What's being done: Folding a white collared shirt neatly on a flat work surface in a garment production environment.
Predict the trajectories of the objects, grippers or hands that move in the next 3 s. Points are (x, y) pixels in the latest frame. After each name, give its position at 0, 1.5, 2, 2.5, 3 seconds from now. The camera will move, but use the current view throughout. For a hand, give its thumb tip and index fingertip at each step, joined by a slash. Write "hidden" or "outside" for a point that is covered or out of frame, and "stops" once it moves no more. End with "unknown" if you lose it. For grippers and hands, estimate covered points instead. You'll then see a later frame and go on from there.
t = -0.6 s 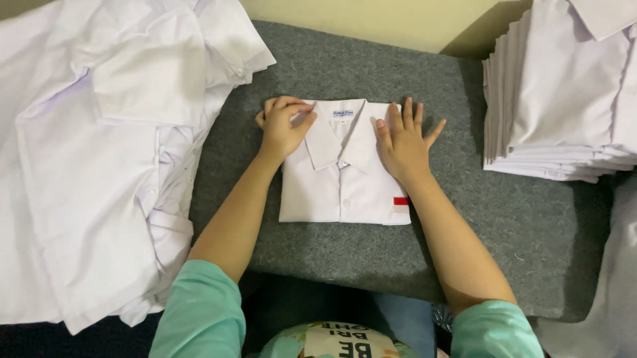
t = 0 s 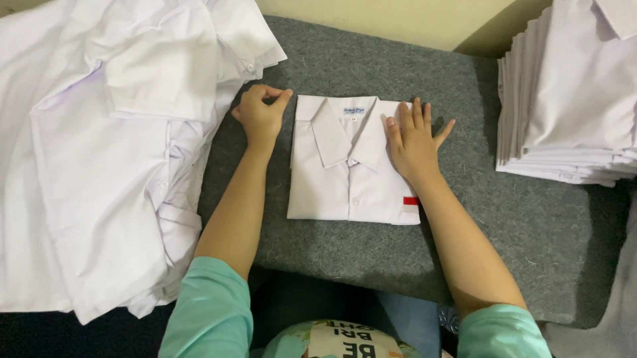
left hand: (289, 94)/(280, 96) (305, 100)/(293, 104) (300, 96)/(296, 102) (299, 101)/(296, 100) (313, 107)/(311, 90)
right hand: (389, 117)/(402, 106) (371, 125)/(384, 106) (371, 126)/(384, 106) (372, 125)/(384, 106) (356, 143)/(369, 109)

